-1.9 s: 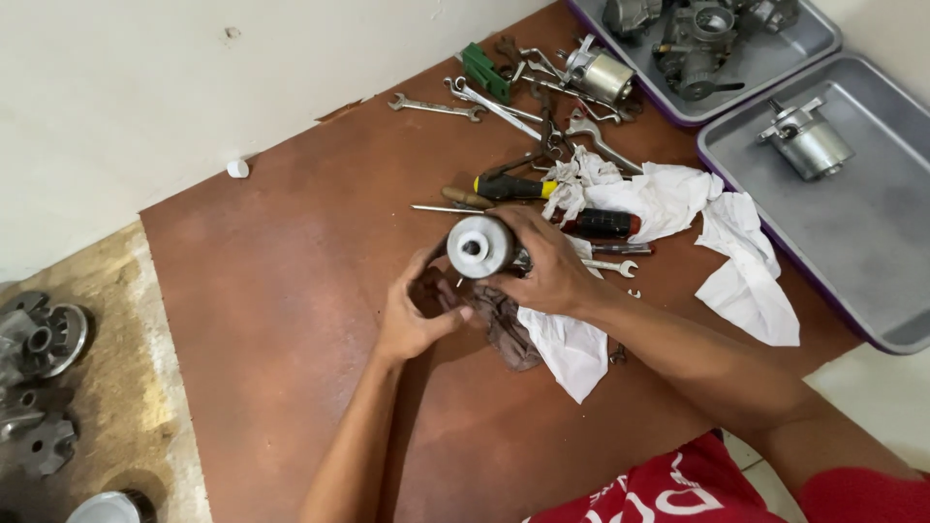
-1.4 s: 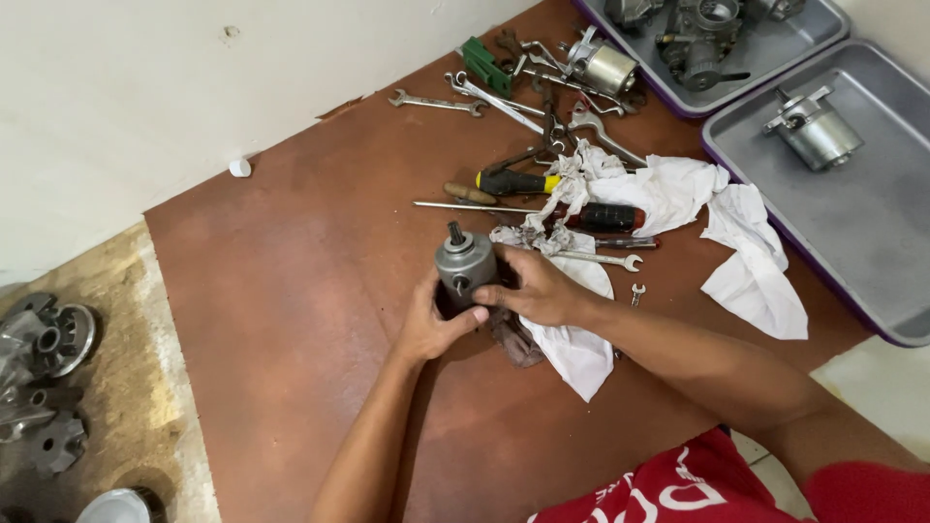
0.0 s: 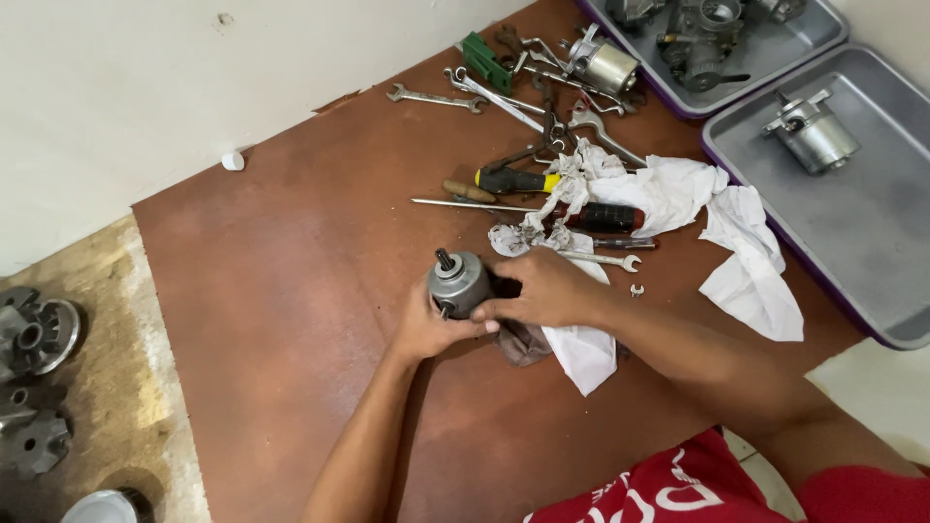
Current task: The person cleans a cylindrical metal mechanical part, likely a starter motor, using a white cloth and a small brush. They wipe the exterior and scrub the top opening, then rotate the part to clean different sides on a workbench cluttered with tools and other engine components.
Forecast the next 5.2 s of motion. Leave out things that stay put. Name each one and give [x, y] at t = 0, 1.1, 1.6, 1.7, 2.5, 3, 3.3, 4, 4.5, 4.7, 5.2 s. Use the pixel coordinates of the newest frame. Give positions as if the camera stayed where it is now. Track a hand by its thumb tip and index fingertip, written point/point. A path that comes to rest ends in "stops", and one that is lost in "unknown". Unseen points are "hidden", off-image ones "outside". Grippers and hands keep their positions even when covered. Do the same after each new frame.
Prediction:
small dark piece of sandpaper: [504, 286] [499, 212] [495, 211] [504, 198] [480, 243] [479, 238] [474, 241] [488, 196] [521, 162] [521, 170] [487, 206]
left hand: [499, 330]/[476, 287] [493, 323]/[470, 282] [503, 312]/[472, 282] [500, 310]/[471, 279] [506, 302]/[474, 271] [503, 298]/[472, 274] [503, 299]/[471, 276] [508, 304]/[477, 278] [501, 309]/[474, 281] [501, 306]/[474, 279] [499, 316]/[469, 265]
right hand: [474, 315]/[511, 305] [497, 215]/[494, 200] [473, 210]/[477, 205] [486, 197]/[485, 190] [456, 237]/[459, 239] [454, 235]/[464, 235] [440, 244]/[455, 243] [468, 203]/[463, 200] [513, 149]/[503, 155] [514, 158]/[506, 159] [483, 189]/[476, 186]

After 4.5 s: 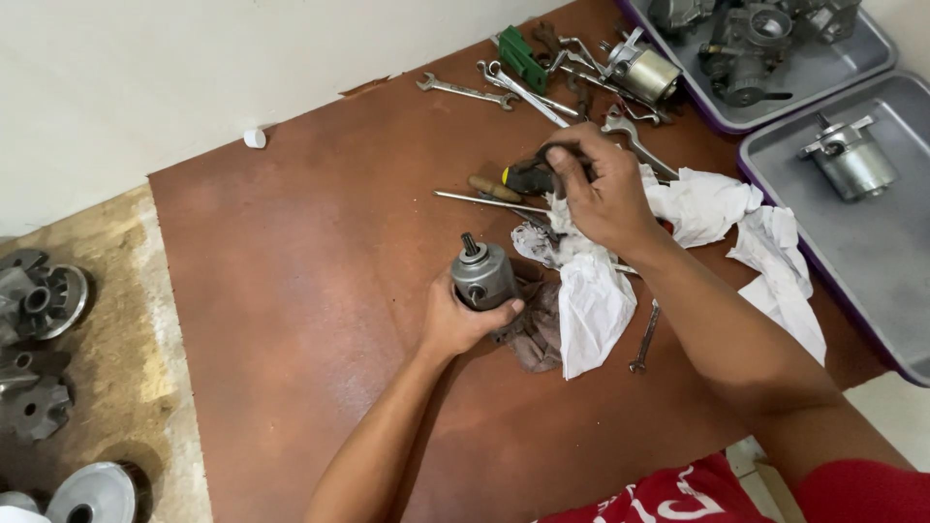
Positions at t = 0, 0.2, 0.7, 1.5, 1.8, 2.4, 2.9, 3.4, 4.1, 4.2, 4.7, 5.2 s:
small dark piece of sandpaper: [561, 160] [557, 168] [516, 201] [527, 187] [497, 239] [495, 236] [493, 235] [496, 212] [500, 179] [493, 205] [493, 231] [496, 217]
left hand: [521, 307]/[495, 277] [521, 304]/[495, 274] [519, 314]/[492, 260] [520, 319]/[492, 270] [523, 316]/[490, 267] [521, 312]/[484, 269] stops
right hand: [554, 145]/[542, 150] [552, 155]/[543, 156] [515, 184]/[507, 180] [512, 195]/[506, 175] [483, 240]/[461, 235] [464, 248]/[459, 240] [487, 248]/[485, 241] [490, 239]/[467, 236] [491, 192]/[475, 187] [491, 213]/[464, 193] [472, 249]/[465, 231] [472, 234]/[462, 218]

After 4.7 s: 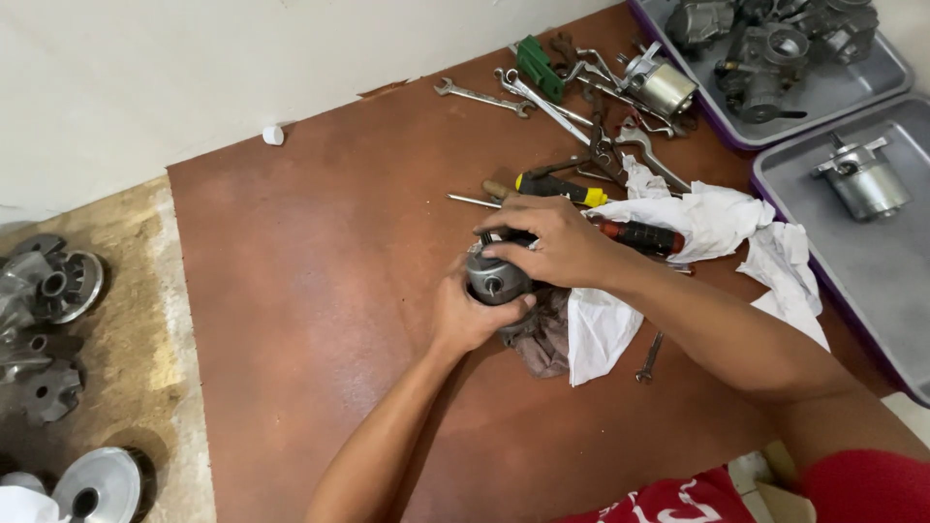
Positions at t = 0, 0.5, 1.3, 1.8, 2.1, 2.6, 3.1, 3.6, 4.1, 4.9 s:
small dark piece of sandpaper: [510, 235] [514, 222] [483, 243] [481, 253] [483, 250] [514, 244] [510, 241] [505, 236] [480, 244] [477, 251]
left hand: [533, 304]/[496, 267] [533, 307]/[498, 269] [532, 312]/[502, 275] [527, 319]/[502, 288] [529, 313]/[506, 286] [534, 317]/[505, 274] [533, 324]/[508, 277] [531, 317]/[508, 279] stops
right hand: [489, 253]/[483, 235] [490, 238]/[480, 222] [480, 257]/[488, 244] [485, 265]/[492, 250] [495, 242]/[487, 236] [512, 237]/[516, 229] [476, 267]/[482, 255] [474, 255]/[473, 246] [483, 249]/[471, 241] [488, 241]/[472, 247]

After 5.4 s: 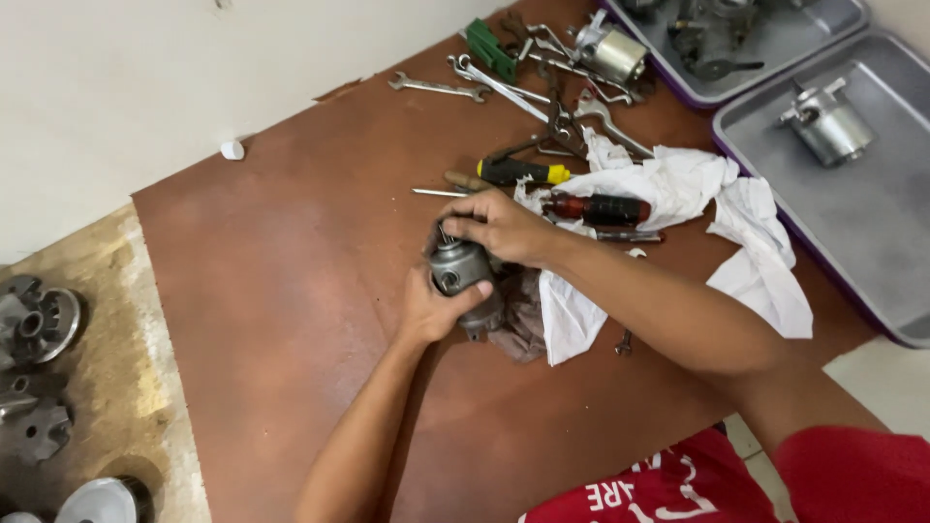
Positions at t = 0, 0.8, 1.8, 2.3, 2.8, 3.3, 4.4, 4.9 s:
cylindrical grey metal starter motor: [465, 279] [465, 274] [457, 205] [451, 214] stops
small dark piece of sandpaper: [437, 237] [440, 228] [420, 164] [414, 172] stops
left hand: [487, 290]/[470, 268] [487, 270]/[464, 256] [476, 176]/[462, 191] [465, 242]/[455, 198] [468, 238]/[462, 212] [472, 232]/[466, 203] [472, 234]/[466, 203] [465, 238]/[456, 201]
right hand: [441, 231]/[428, 226] [436, 208]/[438, 217] [413, 148]/[419, 161] [422, 166]/[406, 163] [411, 175]/[419, 170] [416, 164]/[412, 168] [414, 170]/[420, 170] [418, 166]/[411, 172]

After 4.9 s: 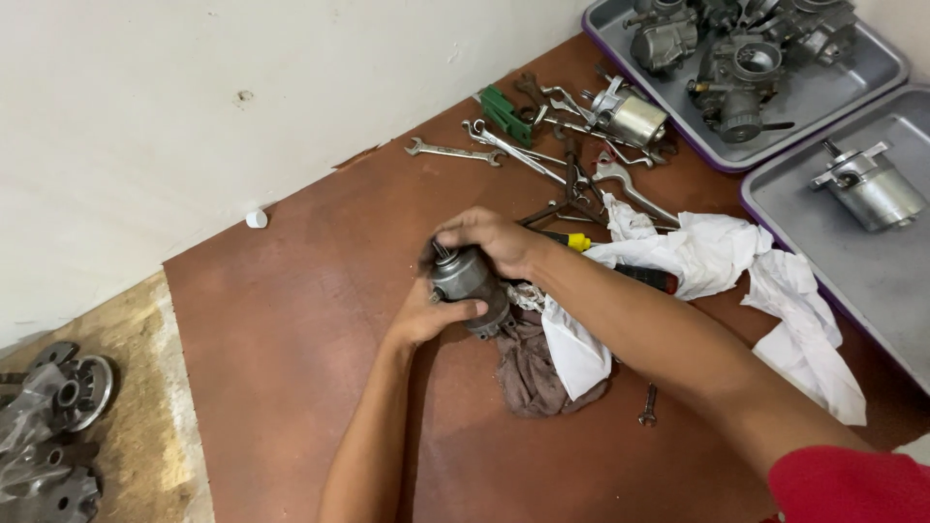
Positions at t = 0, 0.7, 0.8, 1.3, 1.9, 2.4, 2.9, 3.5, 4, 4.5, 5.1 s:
cylindrical grey metal starter motor: [469, 288] [471, 290] [470, 289] [469, 287] [472, 293] [471, 290] [472, 293] [463, 288] [465, 297] [491, 326] [490, 332]
small dark piece of sandpaper: [430, 251] [433, 253] [429, 254] [427, 251] [444, 240] [434, 248] [442, 241] [496, 220] [444, 243] [496, 291] [497, 302]
left hand: [484, 310]/[474, 269] [489, 304]/[479, 273] [482, 310]/[468, 274] [484, 307]/[479, 273] [489, 310]/[483, 276] [486, 306]/[479, 276] [489, 309]/[483, 277] [482, 312]/[475, 274] [471, 332]/[472, 275] [481, 380]/[500, 321] [480, 380]/[501, 326]
right hand: [432, 244]/[426, 248] [420, 249]/[428, 253] [423, 244]/[421, 249] [428, 236]/[422, 247] [428, 255]/[437, 250] [435, 244]/[428, 246] [430, 255]/[433, 252] [497, 238]/[497, 226] [443, 252]/[424, 255] [497, 331]/[478, 323] [496, 343]/[483, 331]

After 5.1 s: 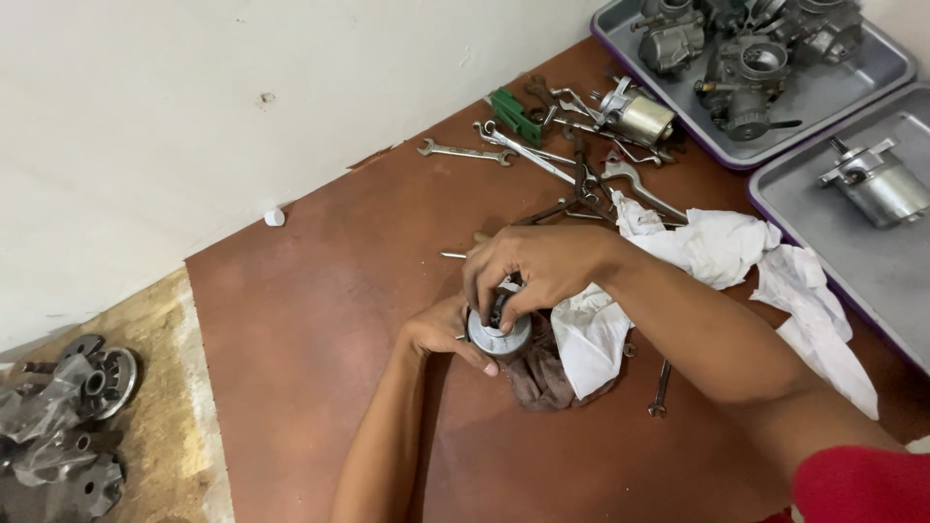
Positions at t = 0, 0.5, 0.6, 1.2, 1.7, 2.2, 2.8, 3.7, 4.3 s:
small dark piece of sandpaper: [503, 295] [502, 300] [499, 299] [490, 316] [491, 317] [493, 311] [500, 308] stops
left hand: [488, 373]/[509, 321] [487, 373]/[507, 320] [485, 371]/[506, 318] [481, 378]/[485, 349] [479, 379]/[480, 351] [481, 379]/[503, 331] [481, 366]/[504, 313] [485, 372]/[509, 319] [489, 370]/[515, 313]
right hand: [502, 336]/[490, 324] [502, 346]/[494, 323] [503, 353]/[497, 319] [497, 362]/[488, 337] [502, 367]/[494, 333] [495, 346]/[487, 340] [485, 359]/[491, 326] [490, 347]/[481, 333] [491, 341]/[482, 338]

